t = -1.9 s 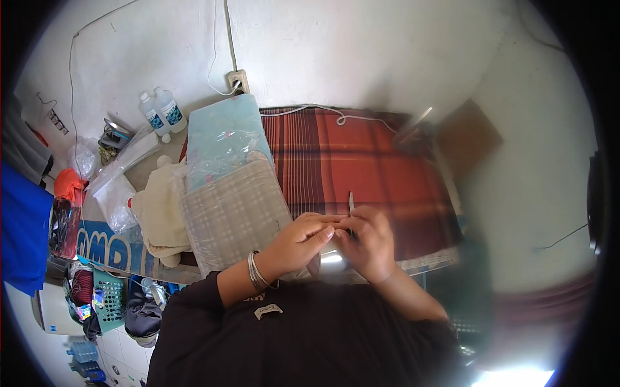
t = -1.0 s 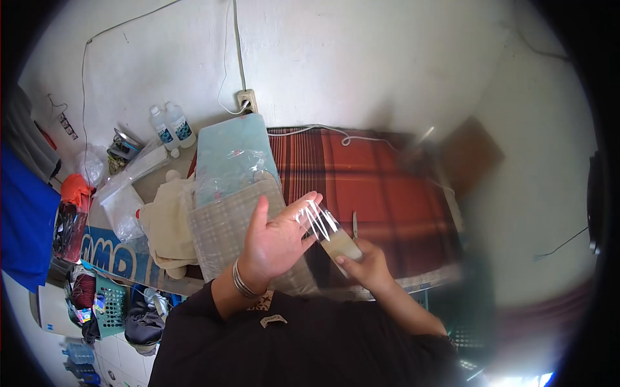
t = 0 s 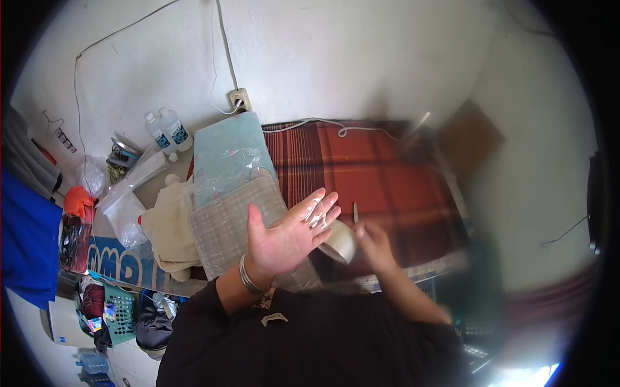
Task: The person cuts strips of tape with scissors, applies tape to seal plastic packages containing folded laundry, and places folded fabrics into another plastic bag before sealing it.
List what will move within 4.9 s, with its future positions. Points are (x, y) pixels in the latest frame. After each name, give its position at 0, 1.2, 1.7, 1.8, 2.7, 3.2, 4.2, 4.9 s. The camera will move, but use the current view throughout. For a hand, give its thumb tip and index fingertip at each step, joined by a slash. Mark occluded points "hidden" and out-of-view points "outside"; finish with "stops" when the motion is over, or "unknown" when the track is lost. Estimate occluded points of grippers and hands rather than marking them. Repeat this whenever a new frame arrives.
roll of clear tape: hidden (330, 267) (330, 276) (329, 276) (335, 268) (339, 278) (335, 287) (339, 287)
black-handled scissors: (356, 216) (418, 262) (380, 264) (380, 264) (395, 267) (387, 268) (391, 273) (388, 274)
right hand: (355, 229)/(351, 232) (439, 279)/(448, 252) (409, 281)/(414, 250) (409, 282)/(414, 253) (420, 286)/(426, 256) (408, 284)/(414, 261) (414, 290)/(421, 257) (411, 289)/(415, 263)

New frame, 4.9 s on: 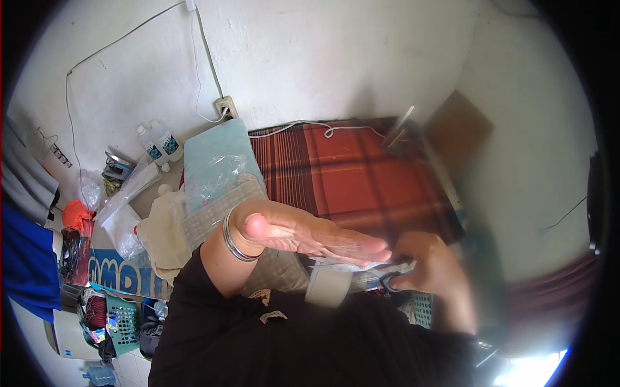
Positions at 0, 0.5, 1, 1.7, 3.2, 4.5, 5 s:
roll of clear tape: (328, 286) (323, 247) (345, 253) stops
black-handled scissors: (370, 270) (394, 229) stops
left hand: (245, 215)/(375, 246) (249, 157)/(351, 170) (310, 171)/(375, 178) (340, 171)/(384, 175) (353, 185)/(375, 175) (384, 208)/(374, 199) (357, 183)/(359, 177)
right hand: (396, 284)/(398, 258) (396, 249)/(407, 232) (367, 219)/(361, 213) (469, 247)/(473, 248) (471, 228)/(472, 228) (398, 221)/(400, 216) (466, 226)/(468, 227)

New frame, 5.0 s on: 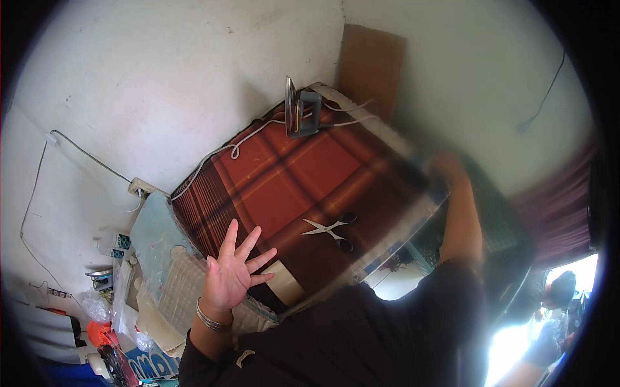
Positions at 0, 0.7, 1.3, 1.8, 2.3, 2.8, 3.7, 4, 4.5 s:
roll of clear tape: (283, 283) (283, 283) (286, 280) (292, 289) (275, 277) (275, 277) (277, 270) (279, 269) (270, 279)
left hand: (204, 257)/(235, 220) (201, 261)/(238, 218) (167, 333)/(193, 235) (246, 301)/(253, 271) (216, 283)/(239, 264) (175, 267)/(217, 246) (150, 287)/(206, 251) (151, 291)/(213, 252) (156, 284)/(222, 247)
right hand: (430, 165)/(433, 163) (425, 150)/(441, 140) (265, 276)/(263, 273) (256, 284)/(256, 278) (263, 297)/(260, 269) (255, 301)/(261, 285) (255, 292)/(262, 277) (256, 291)/(264, 278) (343, 251)/(345, 227)

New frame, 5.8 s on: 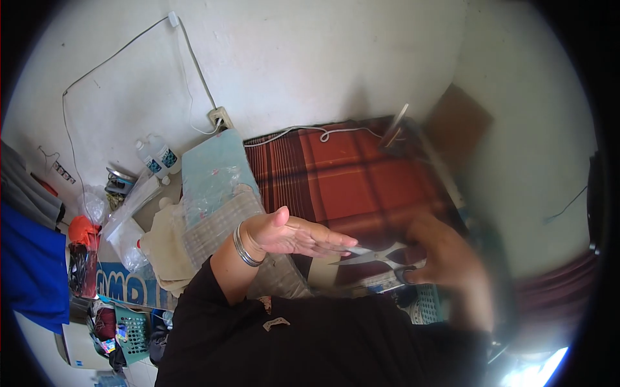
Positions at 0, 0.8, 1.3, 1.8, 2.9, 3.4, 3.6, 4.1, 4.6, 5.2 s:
roll of clear tape: (324, 270) (320, 271) (322, 278) hidden (315, 275) (321, 283) (321, 281) (331, 285) (313, 247) (356, 237)
black-handled scissors: (380, 255) (381, 261) (372, 263) (367, 267) (371, 258) (364, 263) (357, 268) (355, 270) (390, 229) (383, 233)
left hand: (280, 202)/(351, 241) (267, 210)/(346, 236) (254, 210)/(354, 234) unknown
right hand: (411, 274)/(414, 241) (412, 281)/(417, 248) (402, 279)/(405, 247) (396, 280)/(400, 253) (402, 274)/(402, 239) (396, 279)/(397, 250) (389, 282)/(391, 253) (386, 278)/(389, 255) (402, 251)/(407, 228) (352, 221)/(346, 210)

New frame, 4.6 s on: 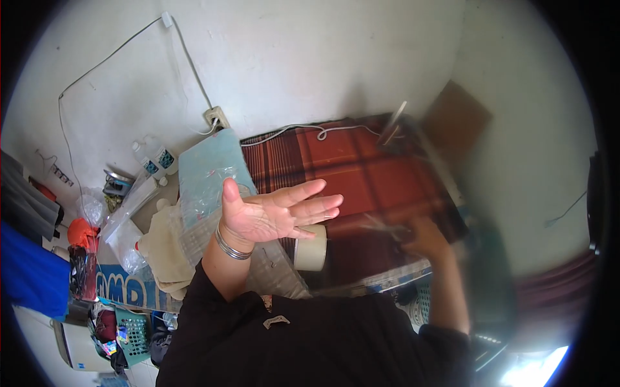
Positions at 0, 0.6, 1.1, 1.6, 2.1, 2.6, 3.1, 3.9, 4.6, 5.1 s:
roll of clear tape: (310, 249) (399, 220) stops
left hand: (215, 182)/(325, 188) (283, 186)/(356, 180) unknown
right hand: (401, 251)/(406, 228) (349, 222)/(344, 211) (367, 216)/(362, 210) (472, 214)/(474, 214) (470, 210)/(471, 211) (472, 214)/(483, 210) (374, 211)/(365, 200) (467, 206)/(470, 205) (400, 203)/(390, 185) (422, 181)/(422, 176)

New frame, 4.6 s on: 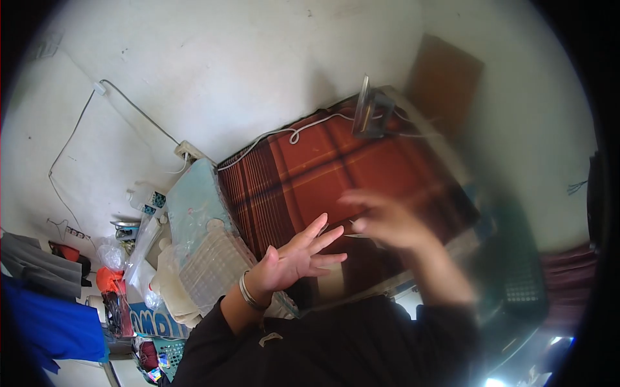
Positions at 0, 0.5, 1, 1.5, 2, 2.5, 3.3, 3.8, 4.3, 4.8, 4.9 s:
roll of clear tape: (330, 281) (330, 281) (330, 281) (330, 281) (289, 295) (273, 330) (243, 307) (261, 293) (245, 309) (228, 330) (231, 331)
left hand: (263, 246)/(324, 216) (283, 225)/(287, 201) (257, 221)/(274, 196) (248, 240)/(278, 195) (216, 312)/(248, 217) (277, 306)/(288, 273) (202, 265)/(238, 240) unknown
right hand: (355, 227)/(346, 200) (387, 186)/(387, 180) (468, 171)/(471, 171) (420, 181)/(427, 160) (309, 269)/(306, 264) (296, 286)/(296, 280) (278, 294)/(286, 277) (275, 295)/(286, 275) (279, 294)/(289, 271) (344, 249)/(353, 227) (378, 253)/(386, 233)

